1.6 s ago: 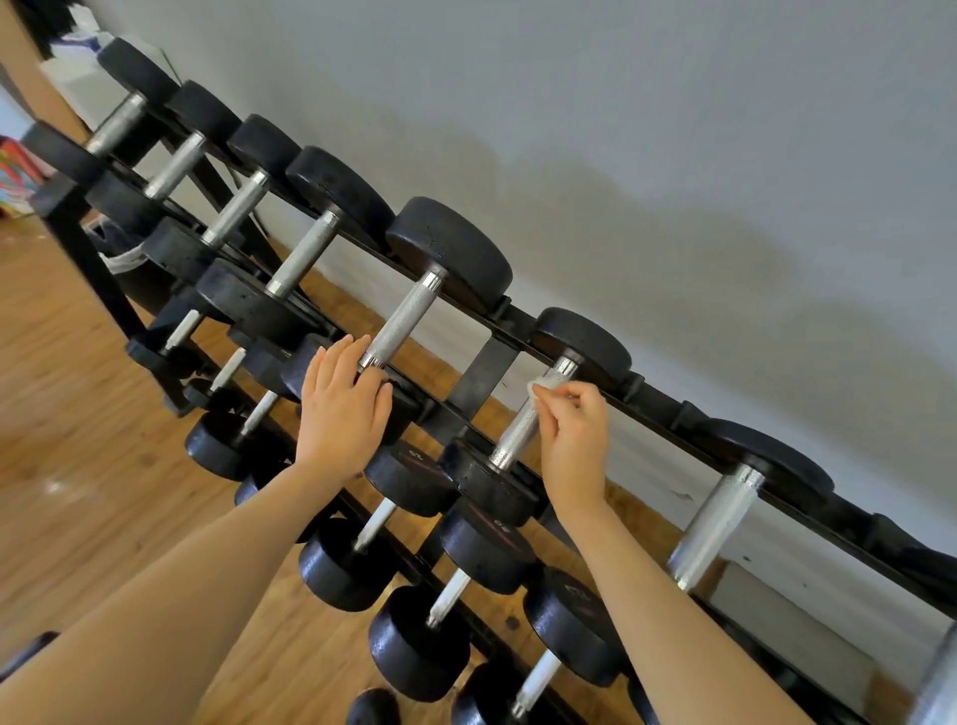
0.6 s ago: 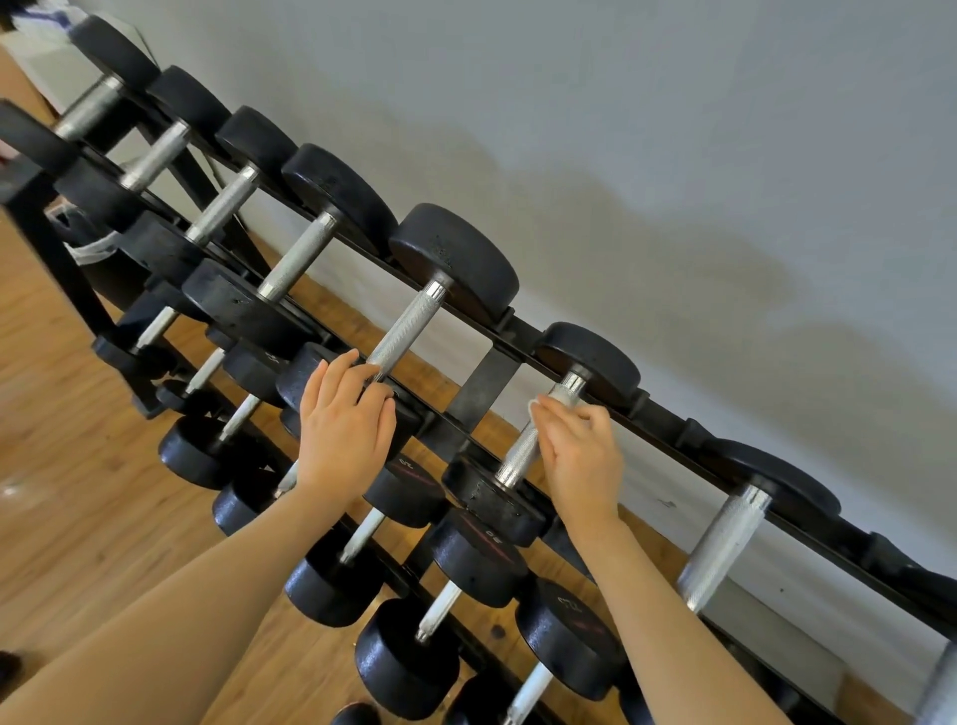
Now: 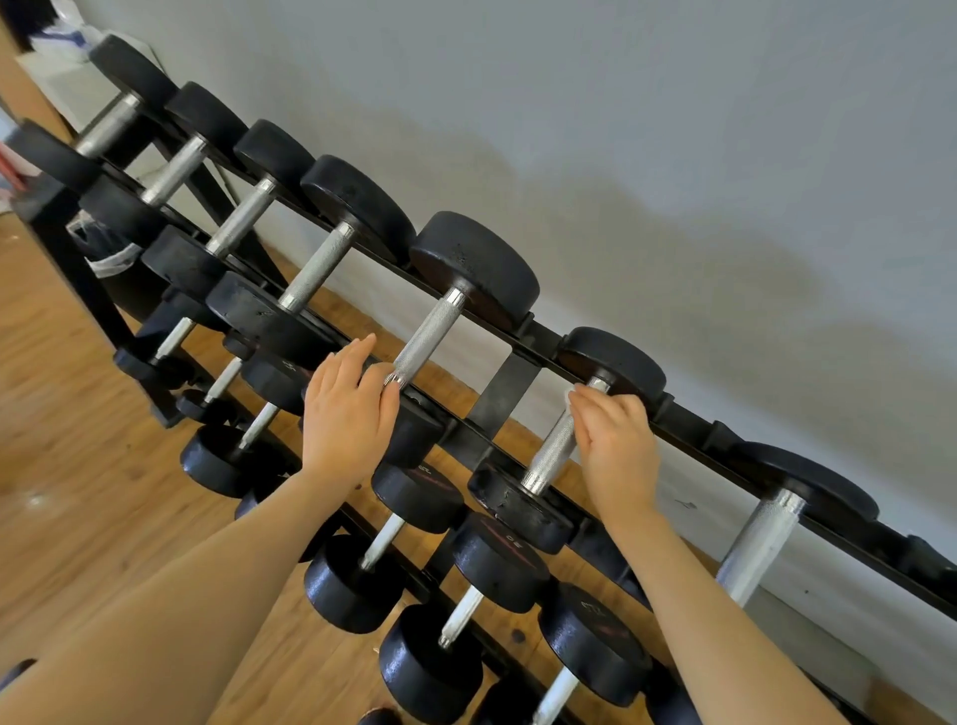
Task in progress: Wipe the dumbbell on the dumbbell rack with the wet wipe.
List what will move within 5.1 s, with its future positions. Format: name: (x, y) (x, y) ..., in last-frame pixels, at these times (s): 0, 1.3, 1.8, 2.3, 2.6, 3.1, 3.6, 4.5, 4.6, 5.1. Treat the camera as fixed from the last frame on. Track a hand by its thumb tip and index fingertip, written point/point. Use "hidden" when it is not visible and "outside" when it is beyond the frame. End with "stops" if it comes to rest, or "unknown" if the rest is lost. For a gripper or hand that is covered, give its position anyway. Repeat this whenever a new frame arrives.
small white wet wipe: (571, 396) (571, 397) (561, 408) (552, 420) (556, 414) (548, 426) (531, 452) (550, 441) (546, 438) (560, 433)
left hand: (390, 379)/(386, 374) (389, 379)/(384, 383) (389, 380)/(384, 384) (389, 379)/(384, 382) (389, 385)/(385, 379) (387, 400)/(378, 378) stops
right hand: (571, 431)/(576, 397) (582, 438)/(579, 393) (559, 473)/(544, 441) (571, 455)/(564, 416) (571, 454)/(566, 410) (549, 445)/(548, 425) (548, 474)/(534, 448) (534, 456)/(540, 441) (540, 455)/(544, 441) (565, 450)/(567, 428)

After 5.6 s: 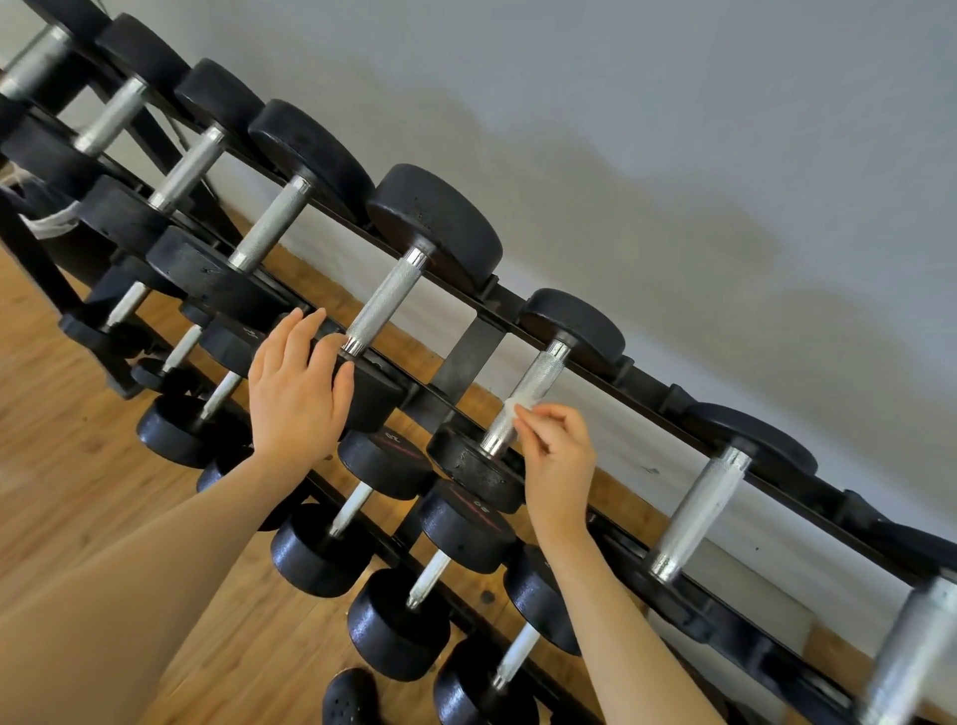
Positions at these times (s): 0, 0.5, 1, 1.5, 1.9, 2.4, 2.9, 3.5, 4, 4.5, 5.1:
small white wet wipe: (514, 408) (513, 421) (495, 443) (491, 439) (495, 427) (474, 438) (485, 451) (501, 468) (463, 465) (464, 452) (466, 456)
right hand: (515, 423)/(517, 406) (520, 434)/(518, 418) (501, 454)/(499, 440) (494, 449)/(492, 436) (498, 438)/(496, 425) (482, 434)/(470, 428) (477, 432)/(464, 426) (497, 490)/(497, 469) (453, 488)/(454, 467) (459, 467)/(462, 447) (460, 487)/(461, 460)

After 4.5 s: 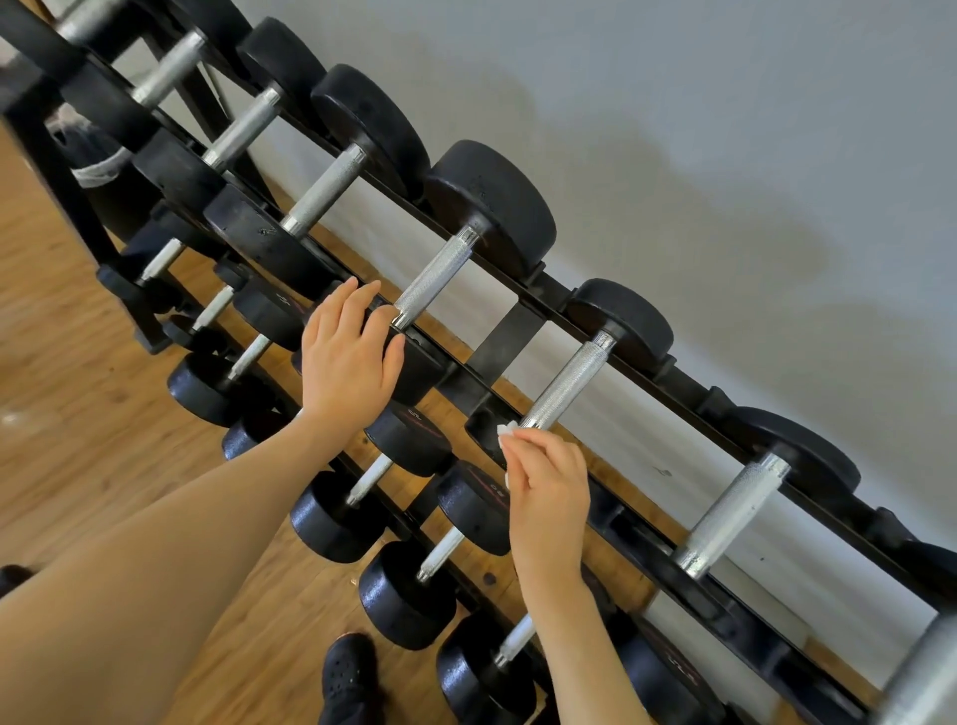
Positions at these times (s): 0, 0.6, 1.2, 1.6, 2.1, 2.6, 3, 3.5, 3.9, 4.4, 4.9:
small white wet wipe: (507, 432) (507, 436) (553, 477) (679, 481) (747, 490) (769, 485) (788, 473) (771, 479) (758, 473) (751, 461) (763, 455)
left hand: (394, 330)/(383, 312) (396, 329)/(385, 311) (407, 334)/(390, 303) (544, 392)/(528, 358) (581, 429)/(570, 408) (555, 427)/(558, 400) (554, 417)/(543, 396) (554, 422)/(544, 397) (551, 426)/(546, 393) (563, 426)/(547, 399) (567, 429)/(549, 405)
right hand: (502, 446)/(504, 427) (499, 466)/(502, 440) (561, 498)/(546, 485) (672, 506)/(673, 482) (745, 505)/(742, 486) (755, 504)/(767, 485) (789, 488)/(783, 469) (758, 499)/(764, 480) (750, 502)/(758, 477) (741, 490)/(748, 463) (755, 484)/(761, 456)

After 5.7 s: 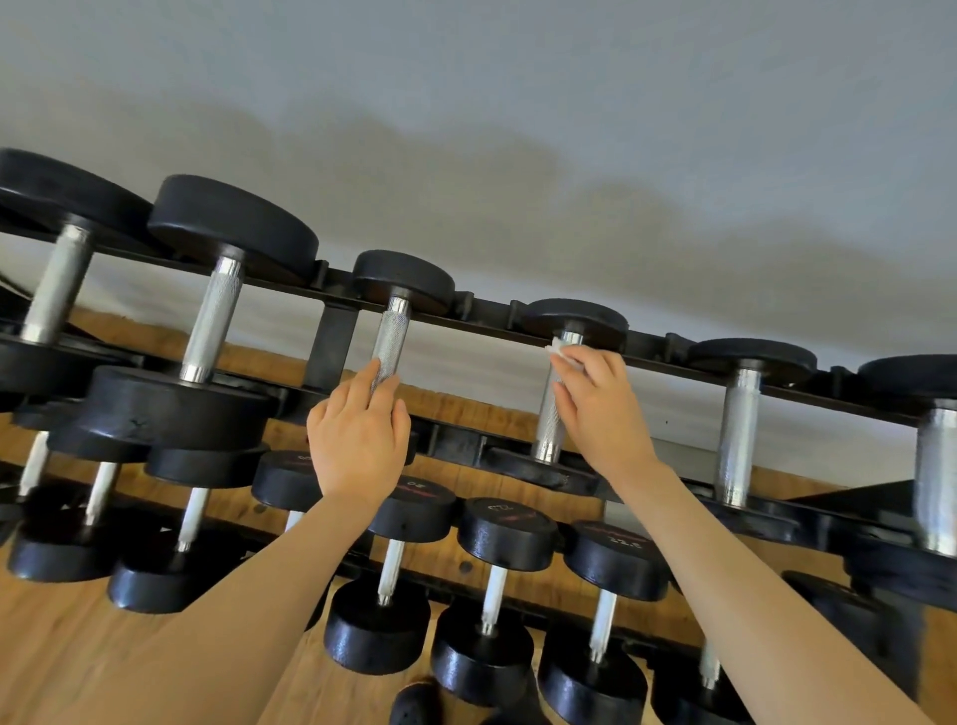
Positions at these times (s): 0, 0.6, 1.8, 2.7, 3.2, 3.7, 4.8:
small white wet wipe: (556, 350) (555, 342) (541, 363) (538, 376) (535, 390) (536, 394) (549, 388)
right hand: (559, 385)/(558, 353) (552, 380)/(556, 346) (553, 386)/(546, 365) (553, 399)/(544, 379) (564, 422)/(540, 395) (557, 420)/(539, 391) (561, 404)/(557, 382)

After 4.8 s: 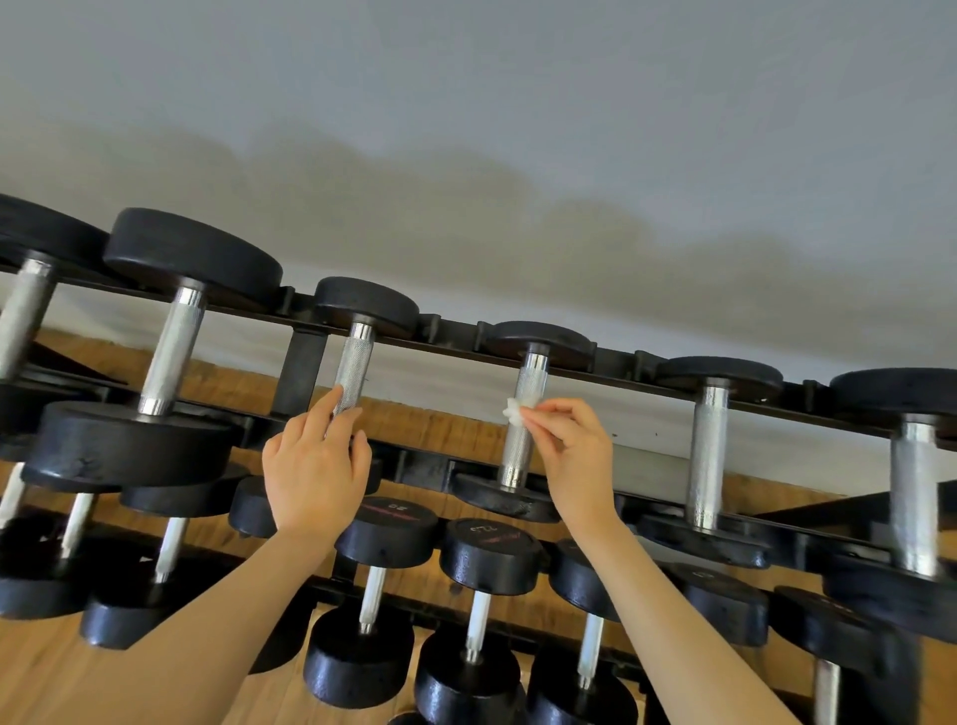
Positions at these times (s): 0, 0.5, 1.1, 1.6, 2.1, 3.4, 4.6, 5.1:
small white wet wipe: (513, 411) (520, 411) (511, 435) (504, 467) (500, 449) (495, 454) (487, 468) (496, 443)
right hand: (525, 427)/(520, 405) (533, 422)/(527, 405) (526, 447)/(522, 433) (516, 473)/(514, 460) (511, 457)/(508, 443) (514, 477)/(498, 462) (493, 477)/(485, 471) (504, 450)/(493, 437)

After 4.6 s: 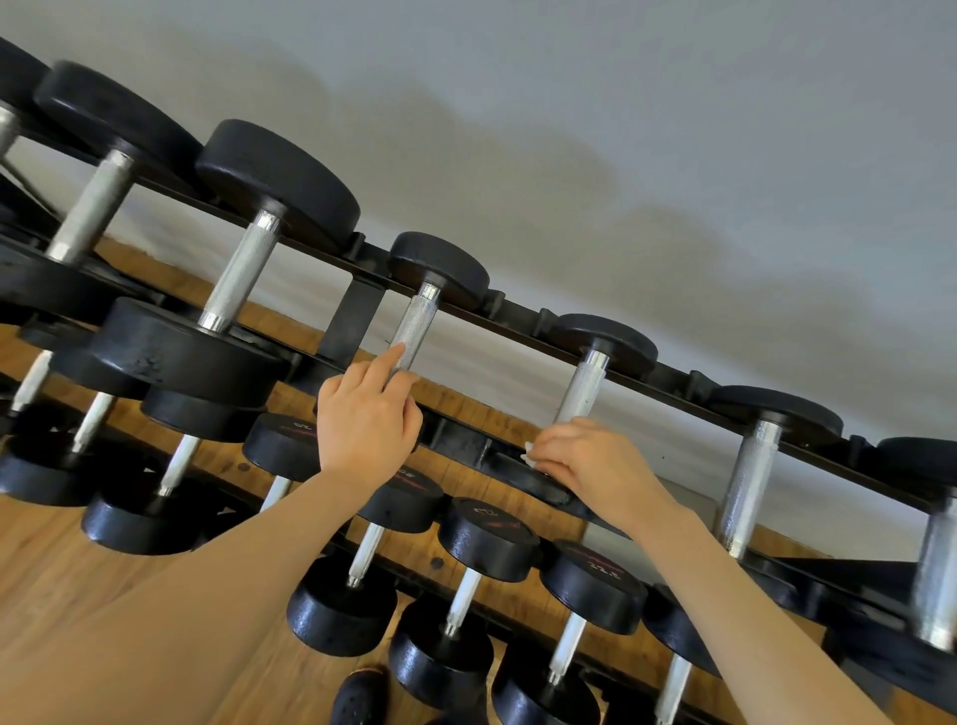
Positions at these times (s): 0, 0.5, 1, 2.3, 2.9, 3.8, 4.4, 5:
small white wet wipe: (529, 453) (543, 431) (544, 429) (539, 458) (655, 478) (785, 428) (758, 445) (757, 450)
left hand: (404, 393)/(407, 382) (403, 394)/(407, 382) (402, 396)/(407, 381) (401, 404)/(401, 383) (552, 433)/(550, 401) (599, 453)/(571, 421) stops
right hand: (534, 463)/(525, 456) (550, 439)/(540, 424) (553, 448)/(542, 428) (553, 469)/(540, 454) (660, 495)/(653, 473) (809, 442)/(796, 427) (774, 464)/(759, 444) (767, 465)/(764, 447)

